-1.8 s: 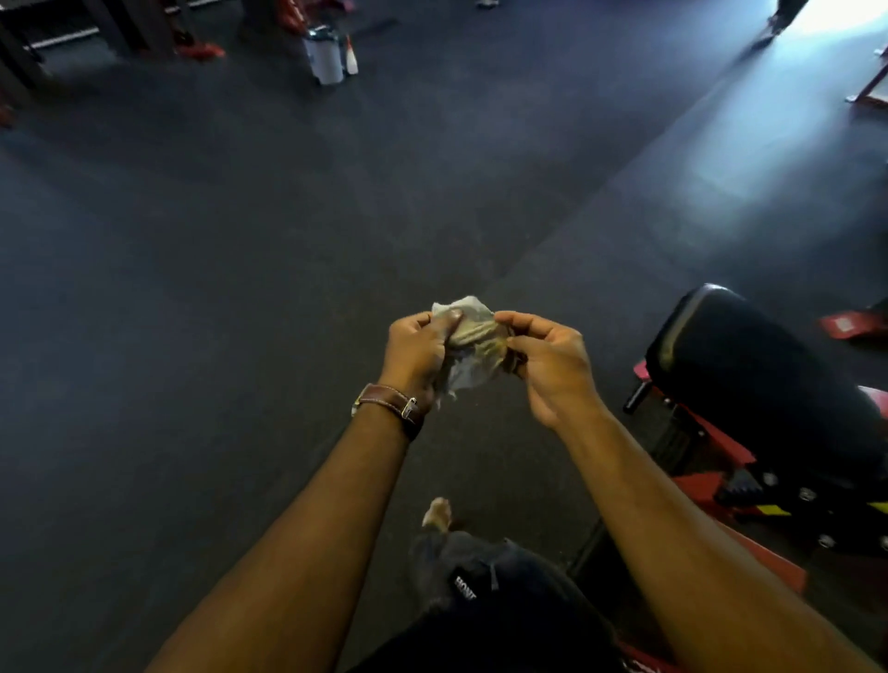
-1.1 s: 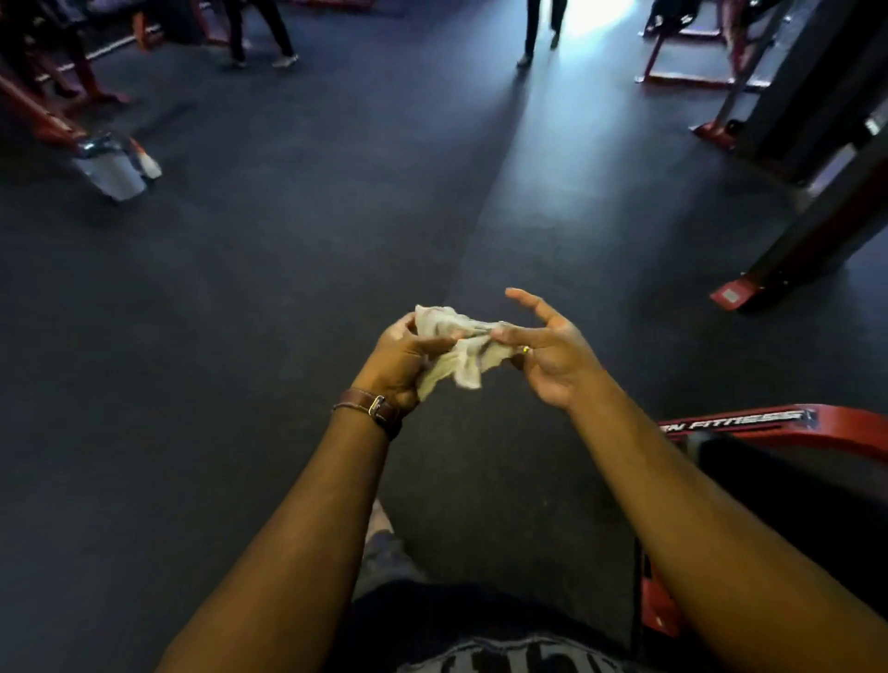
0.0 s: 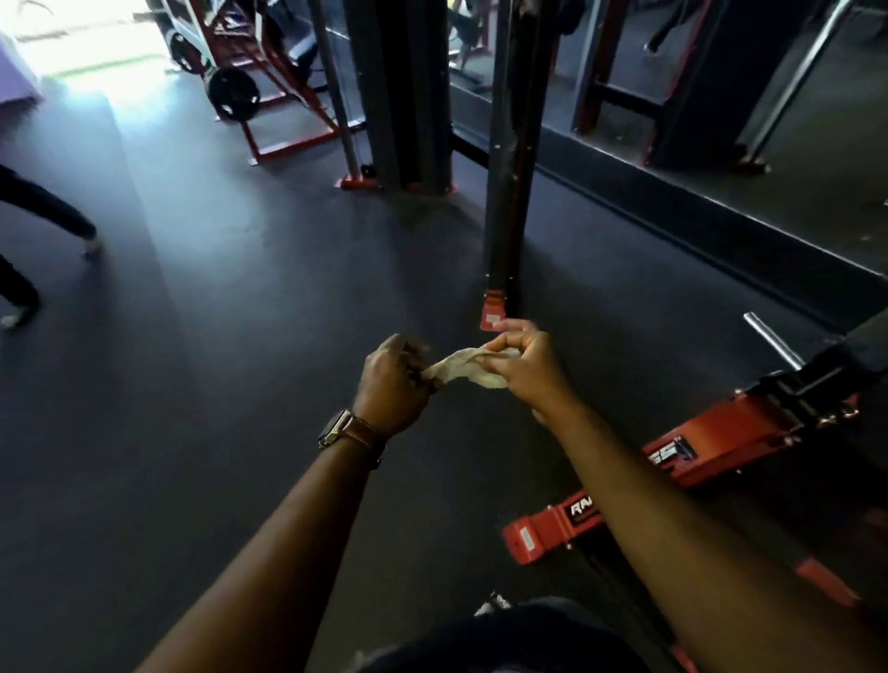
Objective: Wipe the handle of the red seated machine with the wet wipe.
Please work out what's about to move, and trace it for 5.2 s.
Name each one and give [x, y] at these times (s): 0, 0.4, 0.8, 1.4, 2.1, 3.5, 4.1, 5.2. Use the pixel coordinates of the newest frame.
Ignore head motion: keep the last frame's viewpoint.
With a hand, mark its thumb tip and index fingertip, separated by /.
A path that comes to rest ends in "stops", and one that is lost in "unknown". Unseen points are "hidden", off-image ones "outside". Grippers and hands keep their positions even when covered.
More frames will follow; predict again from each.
crumpled white wet wipe: [469, 366] [529, 259] [593, 173] [794, 175] outside outside outside outside
left hand: [441, 380]/[434, 374] [509, 273]/[521, 271] [591, 172]/[605, 168] [788, 167]/[794, 158] outside outside outside outside
right hand: [476, 358]/[483, 351] [530, 243]/[533, 241] [601, 169]/[613, 170] [804, 169]/[793, 177] outside outside outside outside

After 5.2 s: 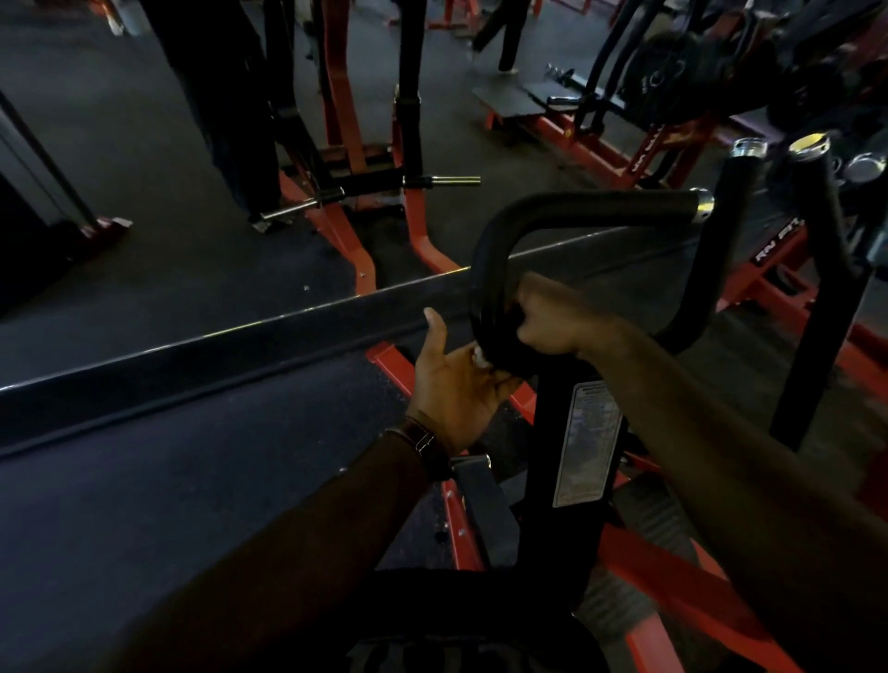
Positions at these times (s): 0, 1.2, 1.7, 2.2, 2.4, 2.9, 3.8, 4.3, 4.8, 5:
crumpled white wet wipe: [481, 357] [494, 321] [463, 280] [456, 256] [476, 335] [510, 266] [483, 254] [466, 247] [553, 228] [532, 244]
left hand: [439, 306]/[521, 329] [427, 284]/[520, 304] [436, 292]/[501, 296] [487, 356]/[461, 306] [479, 306]/[500, 314] [468, 305]/[512, 305] [504, 275]/[488, 262] [473, 257]/[506, 267] [480, 235]/[518, 265] [482, 230]/[511, 255]
right hand: [519, 322]/[497, 318] [488, 318]/[492, 302] [454, 276]/[470, 263] [447, 283]/[461, 269] [464, 318]/[463, 316] [513, 265]/[507, 257] [465, 264]/[462, 259] [473, 240]/[470, 230] [552, 216]/[562, 227] [526, 239]/[534, 234]

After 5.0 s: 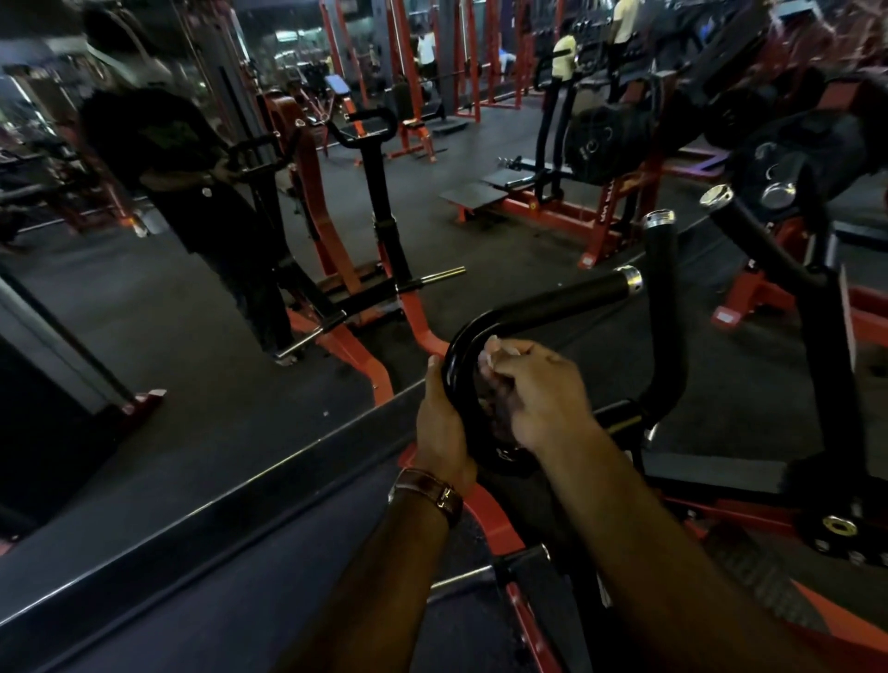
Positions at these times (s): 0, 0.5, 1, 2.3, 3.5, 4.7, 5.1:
crumpled white wet wipe: [490, 354] [472, 358] [455, 329] [525, 334] [487, 320] [520, 345] [508, 302]
left hand: [445, 353]/[480, 361] [444, 359]/[478, 365] [441, 357]/[485, 368] [444, 355]/[486, 382] [473, 299]/[483, 350] [495, 309]/[483, 327] [493, 310]/[487, 323]
right hand: [484, 351]/[488, 346] [461, 360]/[461, 356] [453, 336]/[458, 325] [509, 338]/[513, 338] [508, 332]/[498, 311] [523, 340]/[519, 335] [532, 317]/[527, 298]

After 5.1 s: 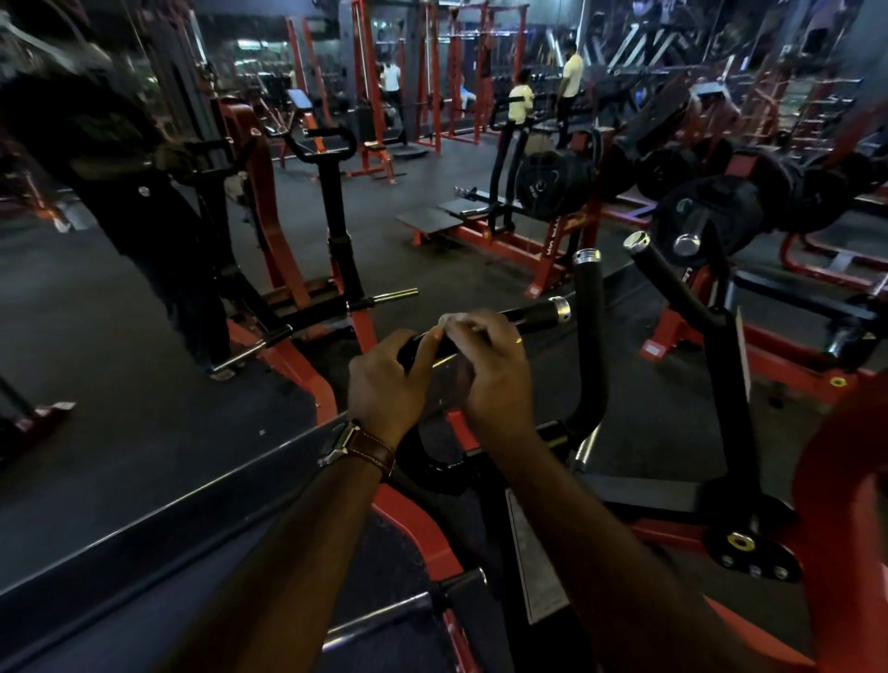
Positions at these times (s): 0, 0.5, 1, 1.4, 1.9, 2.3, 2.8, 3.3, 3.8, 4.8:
crumpled white wet wipe: [448, 322] [543, 298] [525, 344] [489, 358] [490, 340] [500, 311] [555, 290] [552, 289] [537, 292] [601, 375]
left hand: [433, 329]/[427, 341] [431, 323]/[431, 348] [455, 311]/[445, 338] [457, 311]/[443, 338] [455, 313]/[442, 335] [454, 348]/[447, 330] [477, 344]/[466, 323] [474, 343]/[462, 330] [478, 345]/[486, 331] [575, 470]/[549, 445]
right hand: [470, 338]/[466, 319] [553, 316]/[545, 291] [518, 349]/[523, 340] [487, 356]/[490, 346] [479, 340]/[480, 336] [516, 324]/[504, 307] [560, 299]/[553, 297] [550, 287]/[559, 296] [542, 304]/[533, 311] [613, 393]/[603, 385]

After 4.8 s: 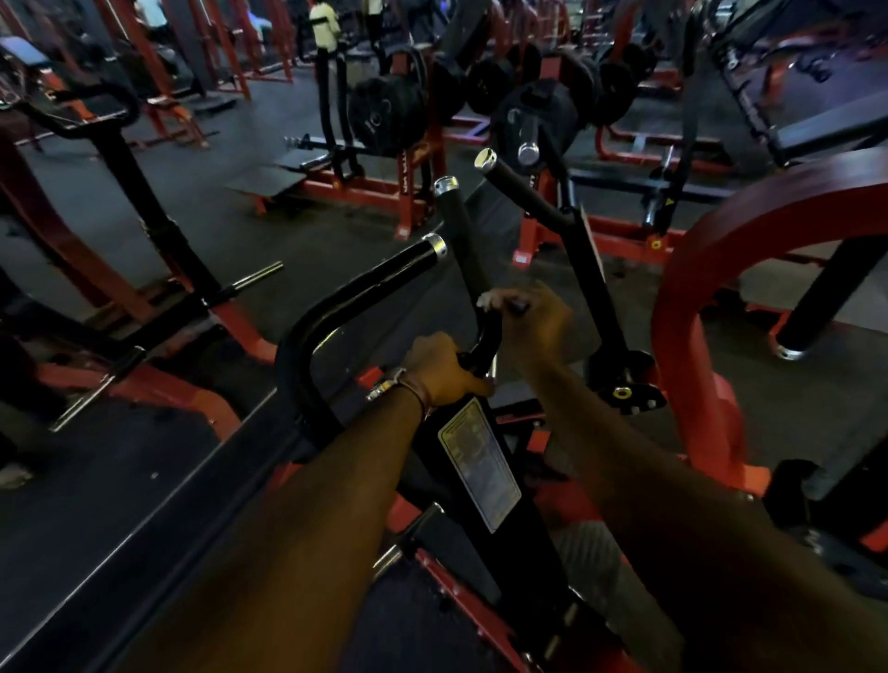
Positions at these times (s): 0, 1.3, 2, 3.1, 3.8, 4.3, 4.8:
crumpled white wet wipe: [490, 300] [496, 317] [479, 326] [492, 303] [484, 244] [457, 273] [469, 287]
left hand: [492, 393]/[464, 379] [488, 388]/[467, 360] [487, 389]/[468, 371] [494, 365]/[486, 357] [501, 357]/[491, 350] [500, 358]/[489, 346] [494, 327]/[486, 325]
right hand: [505, 312]/[495, 308] [498, 324]/[498, 322] [471, 330]/[468, 333] [500, 310]/[501, 310] [484, 250]/[481, 248] [463, 272]/[458, 268] [476, 278]/[462, 281]

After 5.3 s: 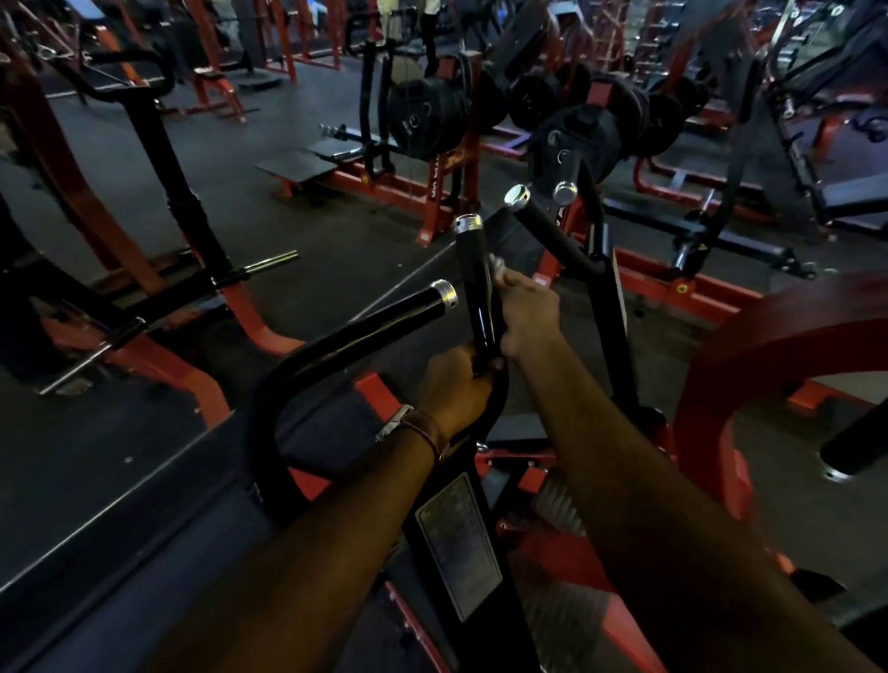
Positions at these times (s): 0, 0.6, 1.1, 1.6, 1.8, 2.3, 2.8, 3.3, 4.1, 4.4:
crumpled white wet wipe: [497, 269] [500, 277] [460, 320] [468, 294] [466, 246] [497, 244] [499, 271] [468, 294] [458, 265] [454, 226]
left hand: [502, 359]/[496, 355] [498, 357]/[492, 356] [490, 364]/[492, 359] [493, 364]/[491, 341] stops
right hand: [487, 279]/[480, 275] [496, 289]/[484, 291] [476, 313]/[472, 310] [477, 301]/[470, 289] [477, 250]/[477, 239] [490, 264]/[474, 268] [494, 278]/[492, 271] [476, 290]/[471, 285] [467, 270]/[470, 269] [470, 226]/[459, 223]

